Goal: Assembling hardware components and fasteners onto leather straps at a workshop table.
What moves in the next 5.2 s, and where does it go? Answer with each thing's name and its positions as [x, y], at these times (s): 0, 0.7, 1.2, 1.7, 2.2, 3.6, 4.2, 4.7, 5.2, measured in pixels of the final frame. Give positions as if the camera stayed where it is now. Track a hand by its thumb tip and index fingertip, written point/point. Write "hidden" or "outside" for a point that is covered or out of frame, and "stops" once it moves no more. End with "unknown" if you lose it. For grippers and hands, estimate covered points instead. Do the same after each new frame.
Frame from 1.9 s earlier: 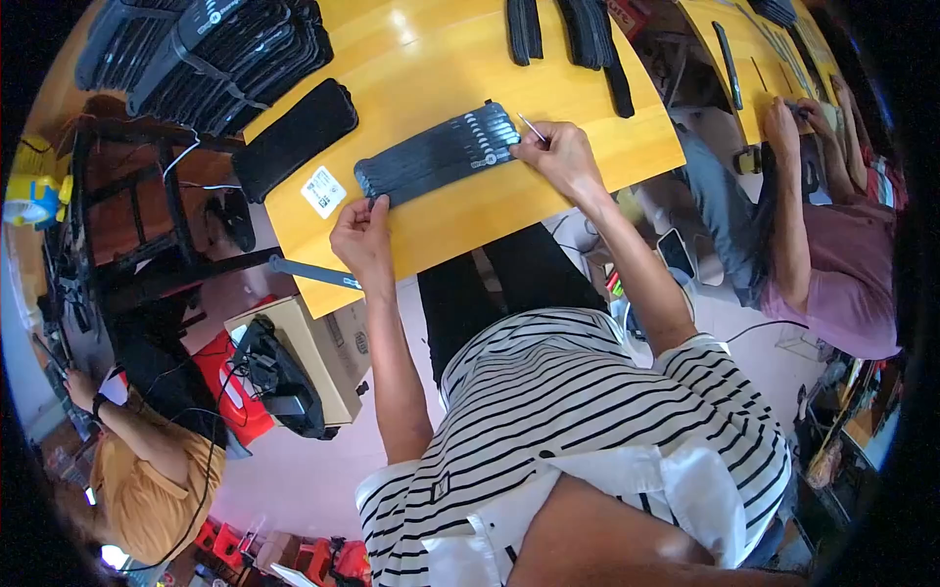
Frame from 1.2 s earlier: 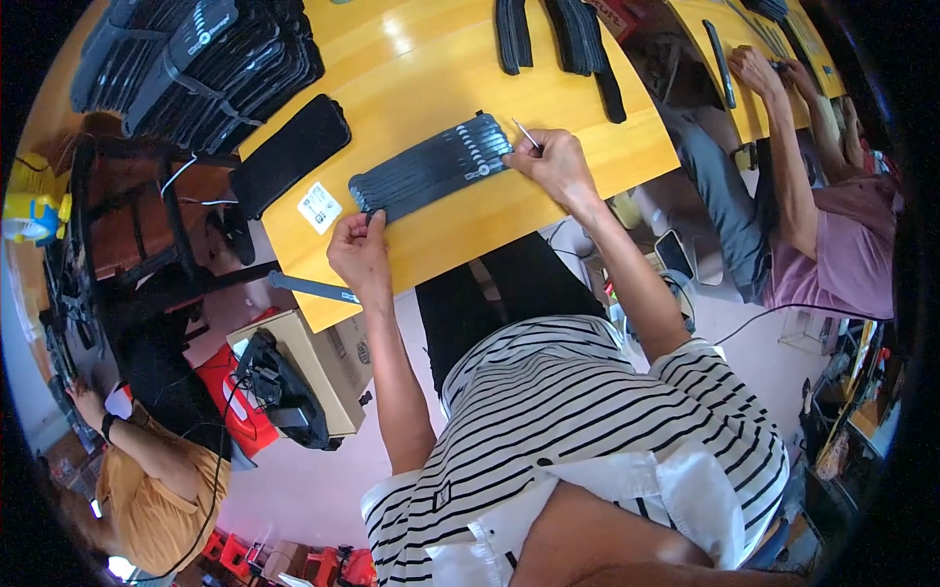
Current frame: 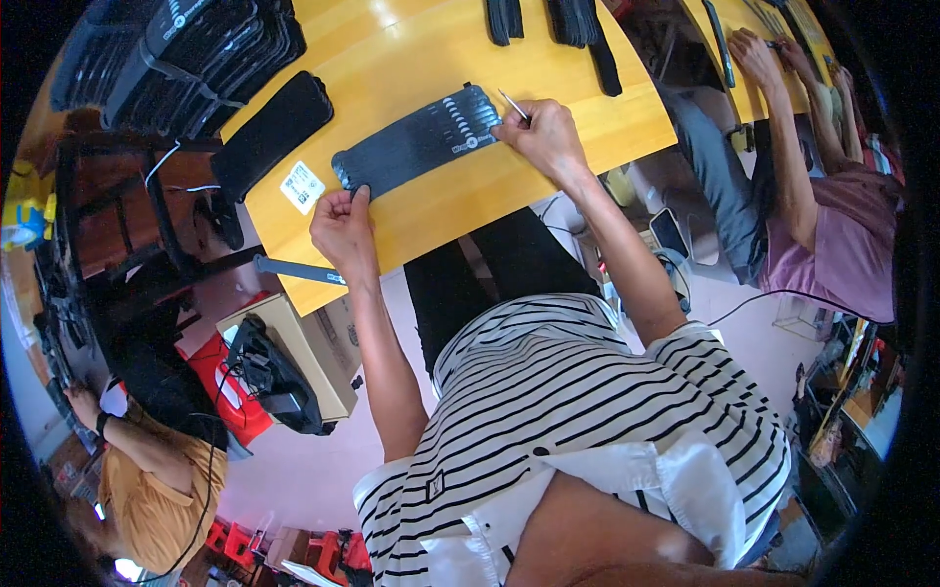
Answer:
single black strap with white logo: [301, 270] [301, 270] [301, 270] [328, 257] [358, 292] [428, 165] stops
yellow-handled awl: [519, 110] [519, 109] [522, 106] [537, 195] hidden [521, 120] [518, 118] stops
left hand: [364, 188]/[356, 197] [363, 188]/[346, 195] [342, 193]/[330, 194] [280, 235]/[276, 238] [321, 275]/[313, 278] [359, 186]/[357, 193] stops
right hand: [497, 133]/[511, 136] [499, 127]/[515, 129] [502, 119]/[517, 124] [515, 209]/[530, 212] [421, 273]/[418, 240] [501, 133]/[511, 136] [500, 131]/[513, 136] stops

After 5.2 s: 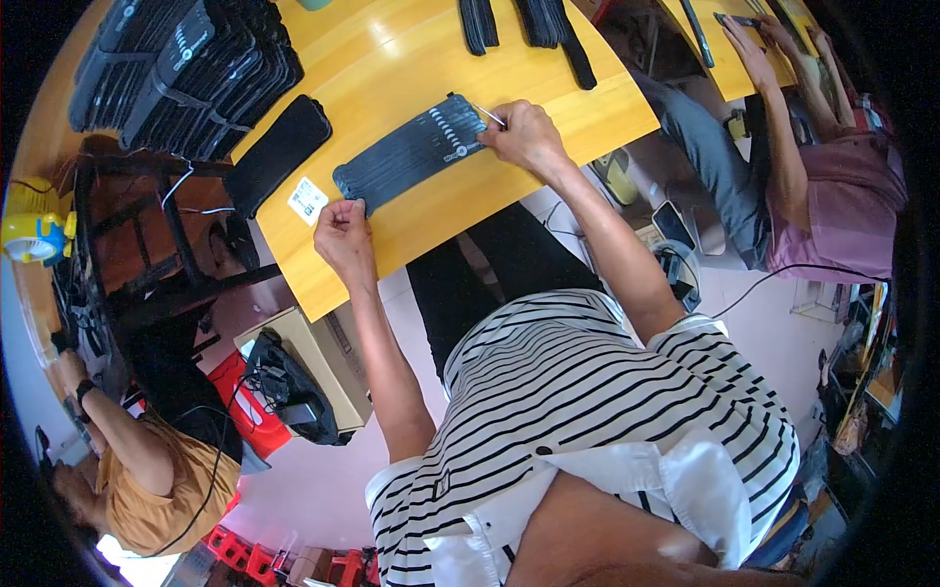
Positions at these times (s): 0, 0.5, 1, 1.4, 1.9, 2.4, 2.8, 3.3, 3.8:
fanned sheet of overlapping black straps: [410, 154] [410, 154] [410, 154] [415, 152] [417, 154] [360, 231] [358, 248] [368, 261] [359, 253]
yellow-handled awl: [496, 122] [501, 113] [524, 83] [502, 73] [492, 71] [496, 72] [527, 100] stops
left hand: [359, 200]/[357, 207] [358, 197]/[345, 203] [319, 189]/[328, 205] [337, 161]/[334, 192] [333, 168]/[335, 181] [220, 297]/[254, 304] [266, 287]/[289, 299] [292, 285]/[307, 258] [288, 280]/[306, 267]
right hand: [481, 140]/[496, 141] [485, 129]/[508, 132] [530, 103]/[530, 83] [517, 93]/[510, 75] [507, 94]/[498, 74] [513, 94]/[505, 79] [456, 109]/[451, 92] [417, 152]/[405, 182] [414, 159]/[400, 187]

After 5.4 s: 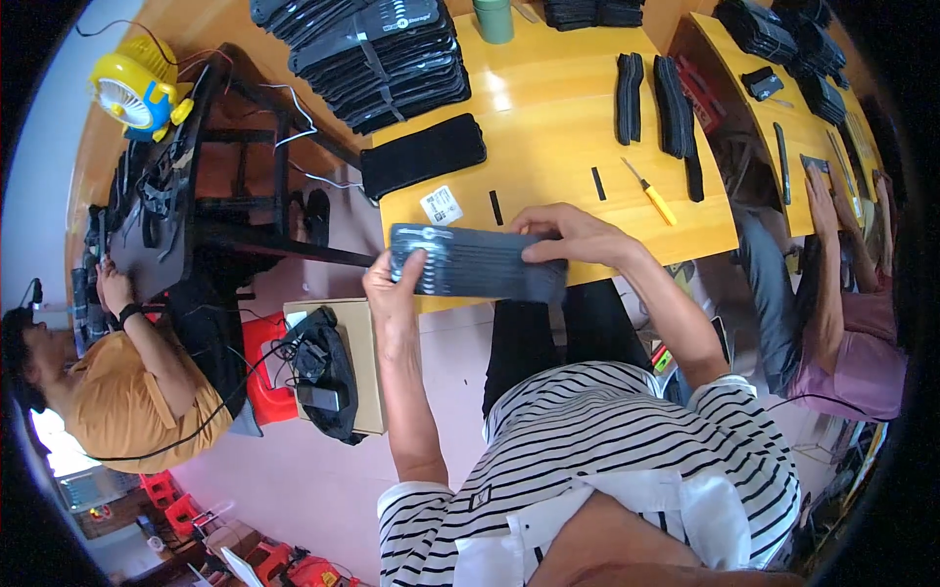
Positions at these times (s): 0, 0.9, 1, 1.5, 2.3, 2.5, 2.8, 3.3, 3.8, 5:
fanned sheet of overlapping black straps: [479, 264] [418, 152] [419, 155] [424, 153] [437, 155] stops
yellow-handled awl: [651, 192] [651, 192] [651, 192] [651, 192] [651, 192] [651, 192] [651, 192] [651, 192] [652, 229] hidden
narrow stack of black straps: [692, 160] [692, 160] [692, 160] [692, 160] [686, 148] [694, 139] [709, 146] [536, 260] [529, 256] [476, 277]
left hand: [423, 252]/[424, 244] [367, 162]/[354, 168] [371, 163]/[353, 164] [359, 161]/[340, 170] unknown
right hand: [525, 258]/[516, 248] [456, 117]/[458, 107] [459, 121]/[462, 111] [463, 125]/[465, 108] [675, 171]/[696, 156] [688, 167]/[698, 156] [707, 169]/[707, 159] [632, 241]/[627, 241] [649, 212]/[638, 215] [575, 297]/[556, 281]

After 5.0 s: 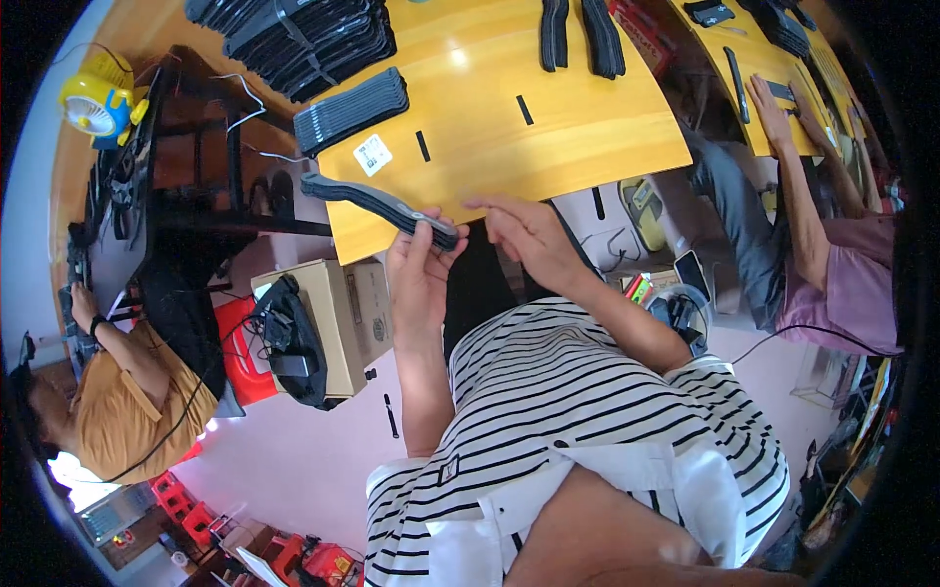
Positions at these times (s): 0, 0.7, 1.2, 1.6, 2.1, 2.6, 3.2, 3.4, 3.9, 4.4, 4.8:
yellow-handled awl: hidden hidden [483, 239] [493, 246] [497, 251] [502, 253] [508, 256] [515, 256] stops
narrow stack of black straps: [379, 204] [371, 211] [376, 209] [374, 222] [387, 211] [403, 215] [436, 217] [431, 218] [437, 212] [456, 213] [463, 216]
left hand: [421, 224]/[435, 211] [412, 226]/[413, 207] [438, 227]/[430, 210] [464, 240]/[445, 219] [465, 240]/[453, 221] [459, 243]/[448, 228] [492, 249]/[479, 231] [494, 249]/[479, 232] [502, 255]/[487, 233] [500, 255]/[495, 229] [507, 248]/[499, 263]
right hand: [493, 219]/[472, 205] [491, 247]/[447, 211] [496, 247]/[471, 220] [503, 265]/[474, 234] [505, 262]/[486, 225] [501, 263]/[479, 238] [519, 262]/[502, 241] [520, 262]/[501, 240] [521, 273]/[501, 244] [540, 257]/[511, 241] [542, 254]/[516, 233]

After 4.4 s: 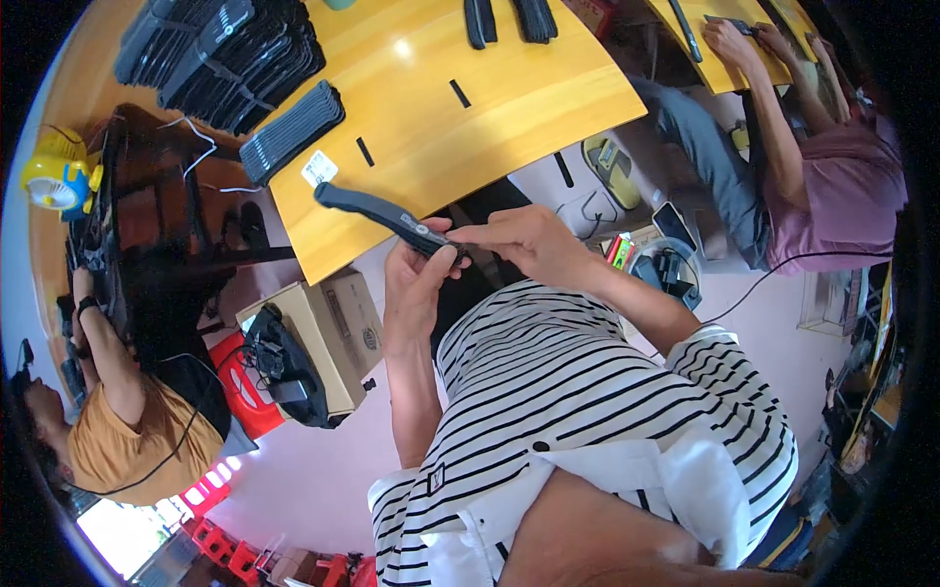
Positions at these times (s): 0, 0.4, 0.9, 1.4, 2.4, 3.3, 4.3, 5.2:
yellow-handled awl: [471, 250] [470, 248] [467, 244] [489, 263] hidden [630, 87] [550, 196] [519, 148]
narrow stack of black straps: [391, 217] [400, 219] [416, 202] [470, 212] [489, 210] [336, 310] [322, 226] [322, 226]
single black strap with white logo: hidden hidden hidden hidden hidden [604, 139] [501, 234] [465, 208]
left hand: [451, 248]/[444, 223] [458, 240]/[454, 256] [466, 249]/[468, 261] [471, 260]/[476, 279] [508, 240]/[512, 237] [337, 351]/[362, 351] [460, 218]/[439, 184] [452, 236]/[452, 235]
right hand: [494, 242]/[457, 232] [494, 239]/[462, 223] [495, 247]/[463, 236] [495, 269]/[509, 245] [510, 221]/[516, 228] [612, 104]/[630, 130] [531, 219]/[522, 210] [504, 174]/[493, 165]

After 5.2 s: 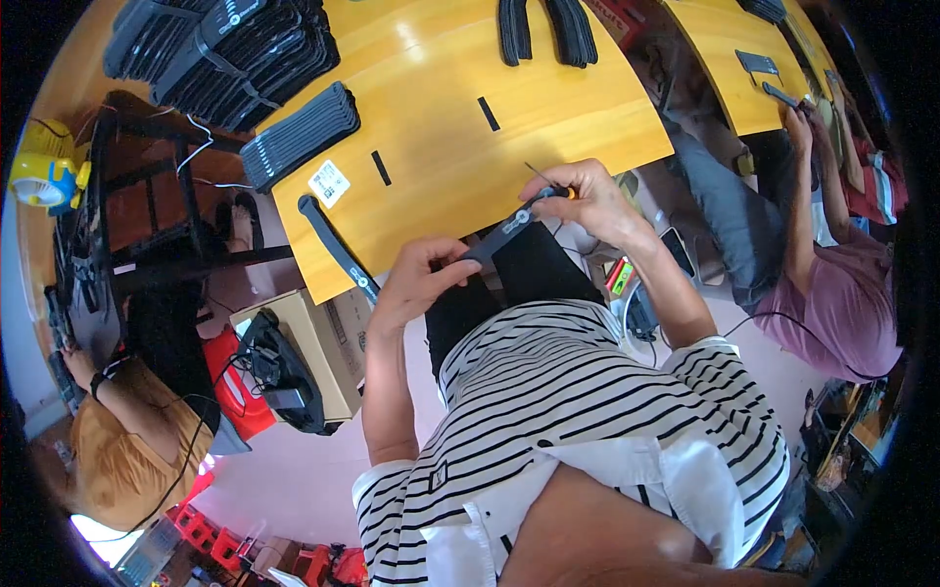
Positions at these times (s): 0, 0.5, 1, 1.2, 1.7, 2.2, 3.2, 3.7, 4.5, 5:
yellow-handled awl: [554, 186] [529, 119] [502, 86] [500, 87] [498, 90] [498, 92] [525, 114] [526, 116] [503, 189] [482, 256]
narrow stack of black straps: [335, 248] [335, 248] [335, 248] [335, 248] [335, 248] [335, 248] [335, 248] [335, 248] [351, 283] [380, 247]
single black strap with white logo: [491, 242] [442, 165] [428, 130] stops
left hand: [475, 270]/[474, 267] [390, 187]/[393, 193] [373, 154]/[370, 166] [372, 152]/[367, 162] [375, 153]/[363, 161] [367, 158]/[352, 161] unknown
right hand: [535, 212]/[524, 201] [509, 137]/[515, 142] [484, 97]/[491, 99] [486, 97]/[490, 98] [488, 96]/[491, 98] [496, 100]/[501, 97] [536, 130]/[538, 127] [534, 127]/[536, 125] [481, 213]/[482, 195] [446, 266]/[441, 252]

